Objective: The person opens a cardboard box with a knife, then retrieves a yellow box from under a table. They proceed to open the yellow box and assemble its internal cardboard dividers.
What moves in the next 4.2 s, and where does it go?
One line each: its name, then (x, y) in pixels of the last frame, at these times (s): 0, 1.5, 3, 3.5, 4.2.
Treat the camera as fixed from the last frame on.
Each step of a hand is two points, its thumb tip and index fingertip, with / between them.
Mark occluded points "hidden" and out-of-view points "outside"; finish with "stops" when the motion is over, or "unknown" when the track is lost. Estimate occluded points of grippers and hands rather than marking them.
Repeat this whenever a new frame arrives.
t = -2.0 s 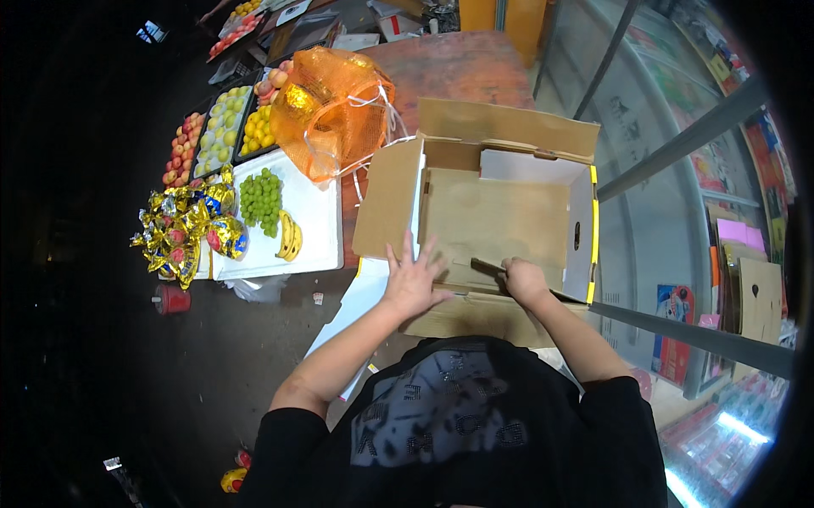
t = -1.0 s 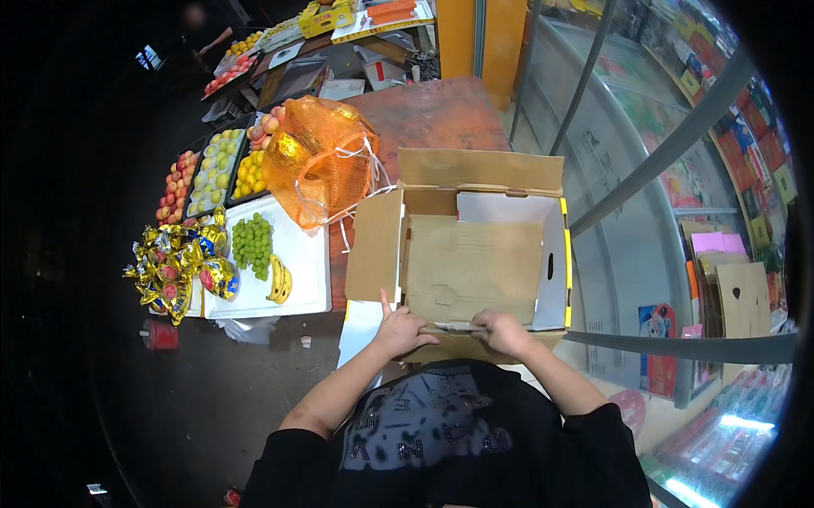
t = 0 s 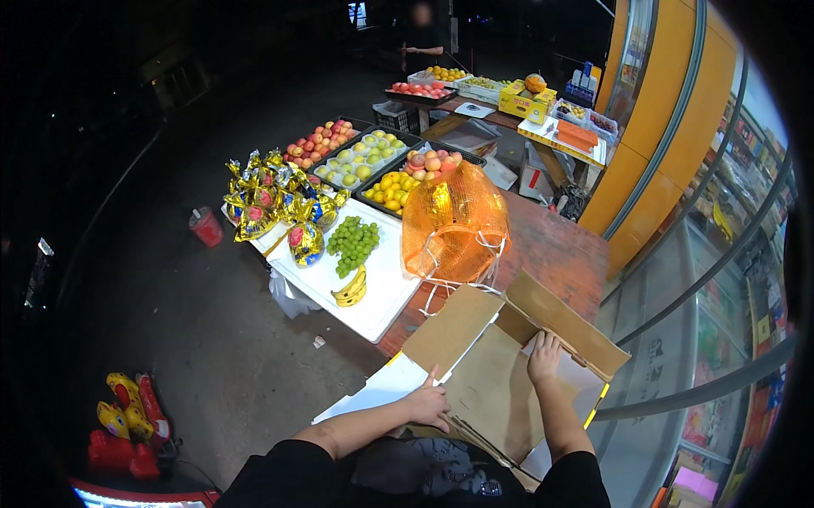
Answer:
left hand: (447, 430)/(439, 412) (446, 429)/(440, 412) (446, 414)/(443, 402) (450, 375)/(457, 351) (474, 378)/(480, 358)
right hand: (538, 349)/(543, 333) (514, 394)/(525, 392) (560, 400)/(570, 380) (565, 394)/(574, 380) (564, 386)/(572, 380)

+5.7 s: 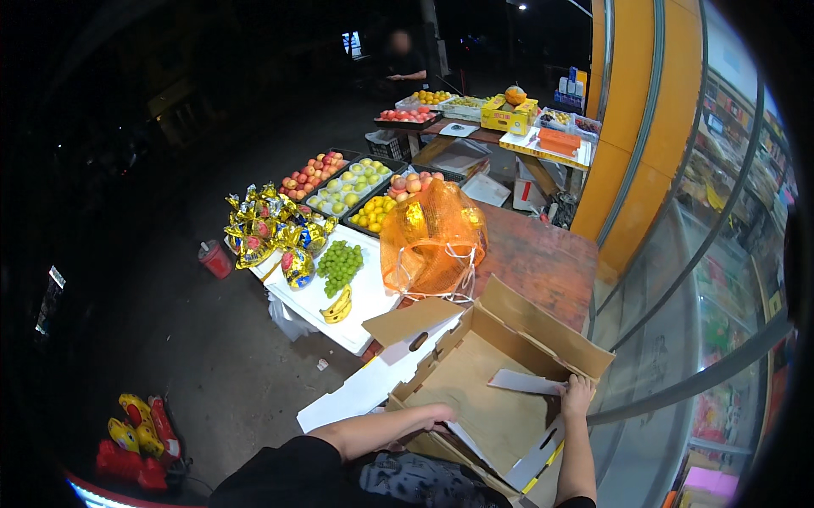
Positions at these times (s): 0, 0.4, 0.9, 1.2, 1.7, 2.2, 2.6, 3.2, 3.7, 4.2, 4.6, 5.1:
yellow and brown cardboard box: (493, 394) (489, 390) (495, 389) (494, 393) (487, 388) (477, 382) (481, 384) (476, 385) (486, 391) (490, 394) (484, 392) (483, 392)
left hand: (456, 420)/(456, 419) (435, 432)/(438, 432) (427, 434)/(417, 424) (423, 434)/(415, 429) (423, 424)/(417, 421) (445, 445)/(448, 441) (485, 429)/(481, 405) (501, 439)/(496, 442) (533, 478)/(538, 467) (539, 494)/(568, 478) (405, 342)/(402, 320) (413, 354)/(409, 324)
right hand: (558, 390)/(570, 384) (566, 389)/(578, 376) (564, 384)/(575, 382) (562, 383)/(574, 382) (576, 352)/(577, 360) (618, 358)/(611, 350) (624, 378)/(616, 386) (525, 475)/(533, 470) (531, 504)/(543, 497) outside/(543, 502) outside/(546, 504) outside/(550, 505)

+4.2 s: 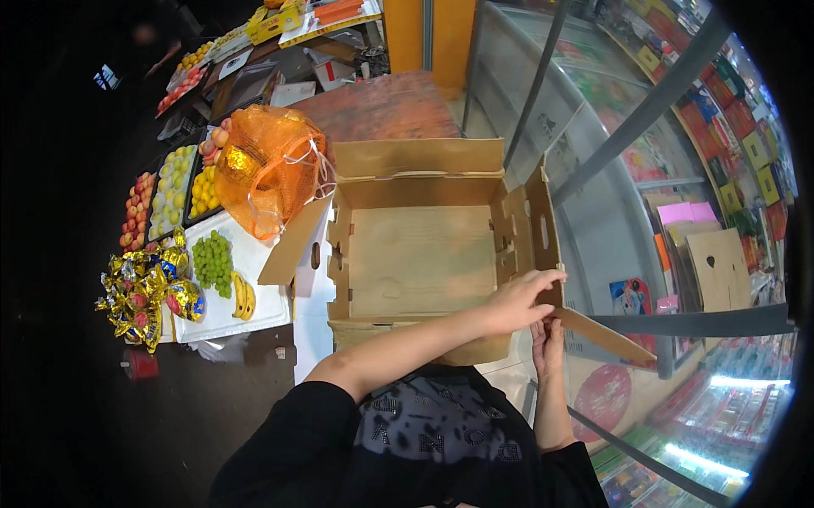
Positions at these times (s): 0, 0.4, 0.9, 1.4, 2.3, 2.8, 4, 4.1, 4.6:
yellow and brown cardboard box: (425, 257) (418, 259) (417, 259) (419, 259) (411, 261) (377, 250) (347, 260) (350, 261) (352, 265)
left hand: (549, 308)/(562, 277) (314, 275)/(295, 259) (332, 278)/(305, 257) (333, 270)/(328, 263) (268, 268)/(271, 259) (189, 302)/(196, 285) (147, 342)/(154, 319) (147, 341)/(153, 319) (153, 335)/(157, 316)
right hand: (559, 319)/(552, 310) (567, 319)/(555, 309) (572, 316)/(559, 307) (571, 320)/(559, 310) (558, 317)/(557, 307) (535, 302)/(531, 293) (478, 272)/(478, 273) (479, 274)/(479, 275) (482, 280)/(476, 282)

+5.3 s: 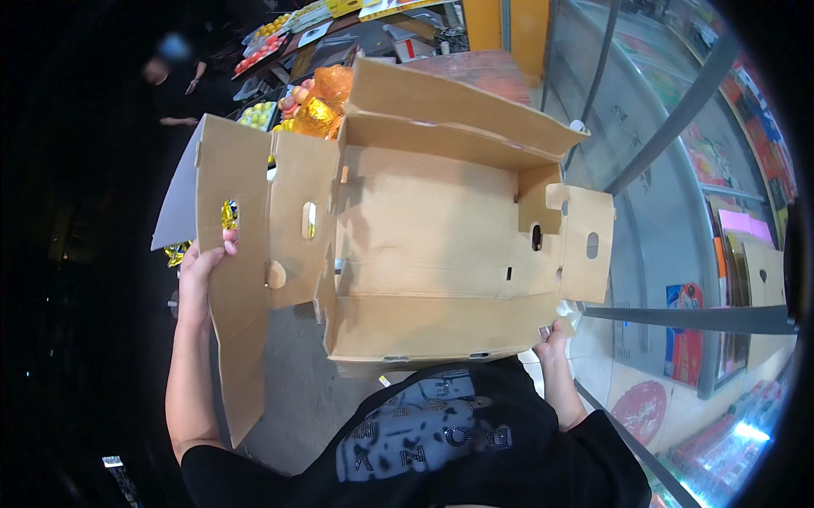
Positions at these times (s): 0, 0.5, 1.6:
yellow and brown cardboard box: (430, 229) (426, 222) (415, 213)
left hand: (219, 253)/(226, 247) (218, 256)/(227, 246) (232, 278)/(238, 264)
right hand: (560, 319)/(547, 312) (570, 288)/(558, 287) (561, 142)/(555, 135)

